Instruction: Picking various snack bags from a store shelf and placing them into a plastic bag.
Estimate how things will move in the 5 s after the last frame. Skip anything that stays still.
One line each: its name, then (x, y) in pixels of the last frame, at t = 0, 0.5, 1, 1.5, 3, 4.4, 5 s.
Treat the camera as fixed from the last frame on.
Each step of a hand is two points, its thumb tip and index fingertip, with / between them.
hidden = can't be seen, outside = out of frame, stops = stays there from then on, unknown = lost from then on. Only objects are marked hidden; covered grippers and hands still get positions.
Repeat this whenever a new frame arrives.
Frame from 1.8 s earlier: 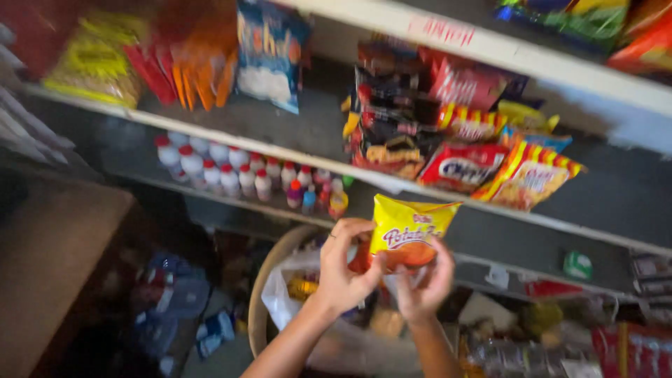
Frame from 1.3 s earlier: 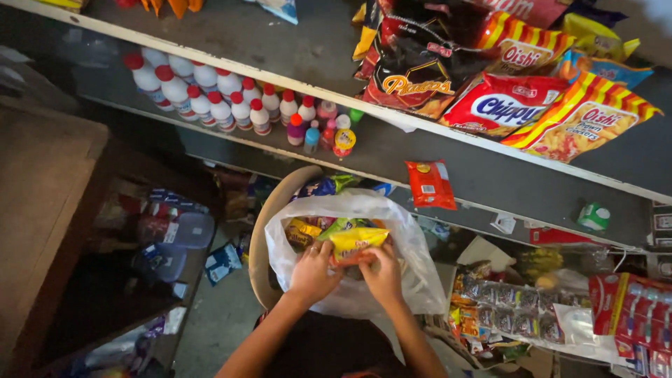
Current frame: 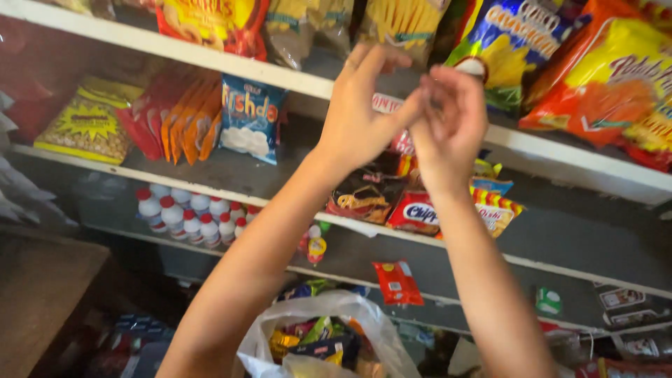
beige Potato Fries bag: (404, 21) outside outside (410, 135) (300, 344) stops
left hand: (420, 96)/(404, 64) outside (420, 12)/outside (385, 215)/(353, 140) (338, 303)/(333, 291) outside (418, 32)/(439, 14)
right hand: (409, 105)/(439, 74) outside (414, 22)/outside (369, 219)/(415, 155) (338, 325)/(342, 297) outside (437, 53)/outside

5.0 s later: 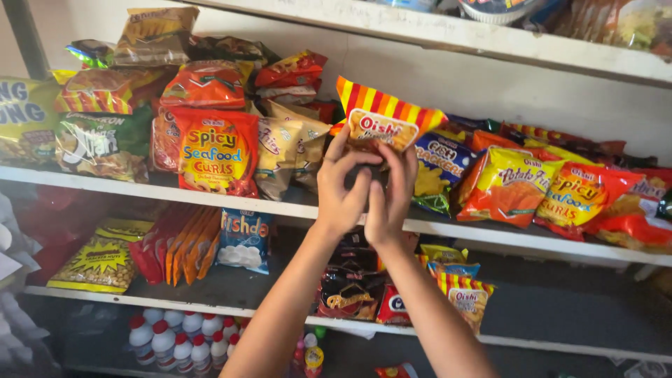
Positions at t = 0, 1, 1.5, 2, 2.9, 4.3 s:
striped Oishi Prawn Crackers bag: (382, 128) outside outside outside outside outside
left hand: (363, 170)/(373, 159) outside outside outside (335, 322)/(332, 304) (376, 123)/(364, 127)
right hand: (374, 182)/(385, 147) outside outside outside (330, 340)/(330, 315) (365, 129)/(369, 129)

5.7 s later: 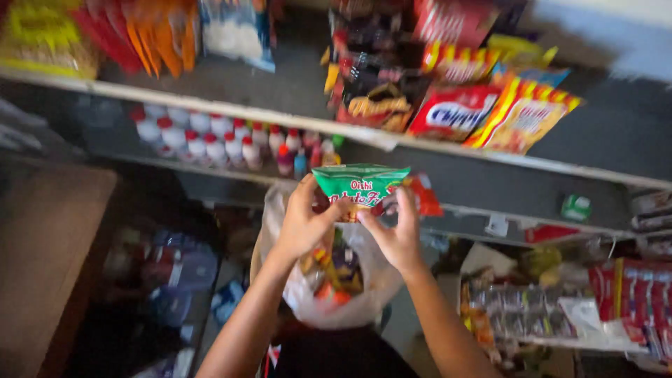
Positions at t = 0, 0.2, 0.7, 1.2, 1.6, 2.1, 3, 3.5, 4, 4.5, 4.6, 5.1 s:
green Potato Fries bag: (359, 193) (349, 239) (339, 279) (374, 277) stops
blue Fish Crackers bag: outside outside outside outside outside outside outside (406, 168) (330, 278) (326, 281) (336, 274) hidden
white translucent plastic bag: (331, 262) (331, 262) (336, 261) (345, 255) stops
left hand: (345, 202)/(338, 181) (335, 236)/(329, 225) (337, 310)/(317, 309) (350, 227)/(344, 182) (440, 92)/(446, 61) outside outside (388, 168)/(388, 136) (318, 272)/(319, 269) (312, 308)/(302, 307) (314, 303)/(311, 298) (369, 228)/(372, 205)
right hand: (361, 212)/(383, 189) (353, 244)/(362, 226) (361, 269)/(388, 231) (401, 207)/(428, 175) (511, 90)/(583, 39) outside outside (404, 200)/(428, 156) (337, 277)/(338, 261) (338, 267)/(347, 248) (343, 266)/(351, 254) (362, 228)/(365, 208)

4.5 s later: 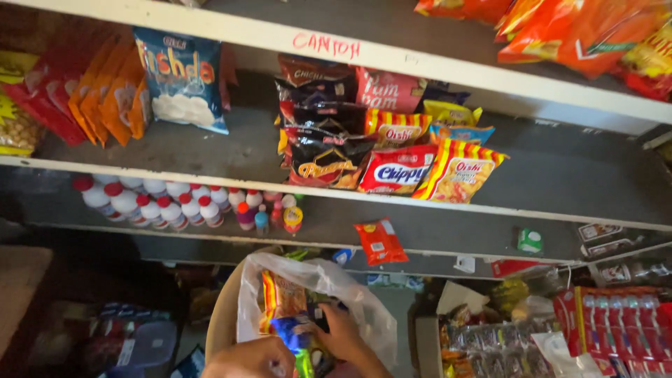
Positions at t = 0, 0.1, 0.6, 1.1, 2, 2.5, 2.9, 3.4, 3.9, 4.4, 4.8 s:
yellow and orange Potato Fries bag: (462, 6) (462, 6) (462, 6) (462, 6) outside (466, 128) (353, 260) (315, 336) (312, 341) (315, 326) (318, 331)
white translucent plastic bag: (315, 315) (315, 315) (315, 315) (315, 315) (315, 315) (315, 315) (315, 315) (315, 315) (300, 336) (298, 318) (301, 317)
left hand: outside (281, 377)/(278, 370) (328, 292)/(330, 268) (481, 46)/(469, 12) outside (421, 160)/(400, 77) (341, 276)/(327, 237) (310, 359)/(289, 332) outside (287, 289)/(277, 264) (279, 324)/(278, 271)
right hand: (310, 326)/(319, 304) (316, 325)/(324, 309) (325, 289)/(328, 267) (470, 62)/(495, 25) (470, 7)/outside (440, 179)/(532, 110) (368, 271)/(395, 230) (329, 328)/(345, 292) (351, 265)/(371, 257) (321, 346)/(343, 295) outside/(338, 339)

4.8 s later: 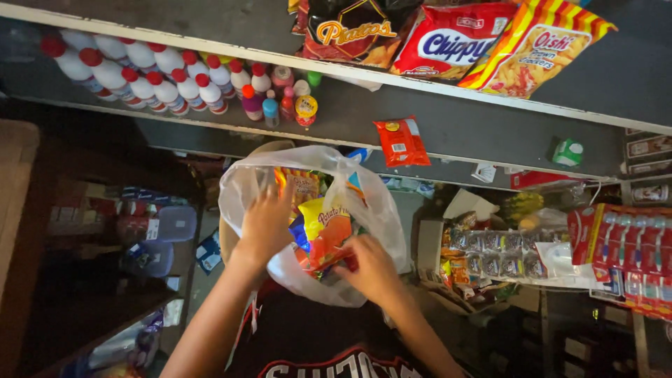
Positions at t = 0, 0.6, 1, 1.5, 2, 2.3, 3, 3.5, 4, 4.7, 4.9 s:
blue Fish Crackers bag: (299, 233) (308, 229) (310, 254) stops
yellow and orange Potato Fries bag: (327, 233) (330, 195) (330, 195) (330, 195) (330, 195) (330, 195) (330, 195) (330, 195) (330, 195) hidden hidden
red Spicy Seafood Curls bag: hidden hidden hidden hidden outside hidden hidden (354, 186) (318, 228) stops
white translucent plastic bag: (315, 223) (340, 228) stops
left hand: (286, 224)/(286, 169) (305, 271)/(303, 246) (372, 215)/(375, 184) outside outside outside (587, 11)/outside (328, 211)/(334, 199) (303, 251)/(291, 249) (271, 178)/(244, 133) (286, 161)/(279, 130)
right hand: (340, 282)/(348, 242) (321, 267)/(316, 246) (354, 214)/(362, 178) outside outside outside outside (359, 214)/(371, 188) (333, 223)/(356, 195) (330, 231)/(343, 190) (331, 241)/(336, 209)

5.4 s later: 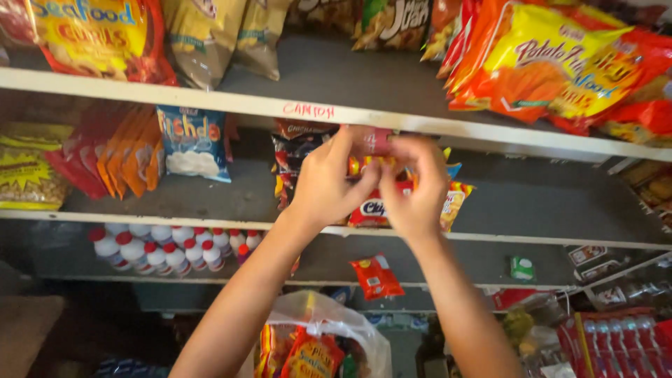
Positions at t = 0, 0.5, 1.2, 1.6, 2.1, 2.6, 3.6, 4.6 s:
green Mang Juan Chicharron bag: (394, 21) (394, 21) (394, 21) (408, 9) (390, 16) (394, 1) (288, 359) (261, 333)
left hand: (375, 164)/(369, 131) (395, 6)/(362, 5) outside/(374, 0) outside/(341, 9) outside/(381, 31) (390, 6)/(372, 9) (274, 377)/(247, 342) (283, 351)/(288, 336)
right hand: (385, 162)/(396, 143) (396, 27)/(407, 19) (388, 10)/(398, 4) (381, 41)/(367, 11) (385, 34)/(385, 45) (379, 37)/(394, 22) (297, 363)/(320, 330) (292, 337)/(309, 313)

